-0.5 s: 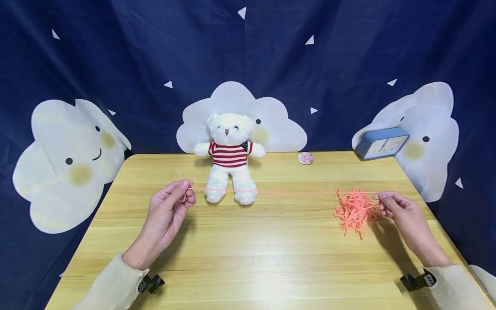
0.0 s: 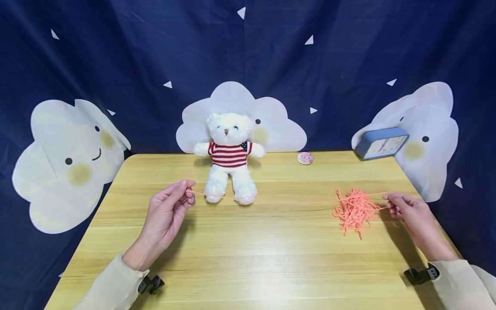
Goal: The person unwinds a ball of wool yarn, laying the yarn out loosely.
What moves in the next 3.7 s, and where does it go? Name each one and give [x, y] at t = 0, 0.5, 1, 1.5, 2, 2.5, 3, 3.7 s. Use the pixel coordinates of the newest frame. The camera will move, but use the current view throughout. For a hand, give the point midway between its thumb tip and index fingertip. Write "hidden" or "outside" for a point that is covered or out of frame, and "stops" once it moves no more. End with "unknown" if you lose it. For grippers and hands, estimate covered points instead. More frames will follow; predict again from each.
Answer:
left hand: [186, 183] [186, 180] [191, 179] [191, 180] [204, 195] [233, 212] [257, 210] [279, 210]
right hand: [387, 197] [373, 190] [279, 202] [264, 215] [304, 207] [343, 201] [366, 199] [362, 202]

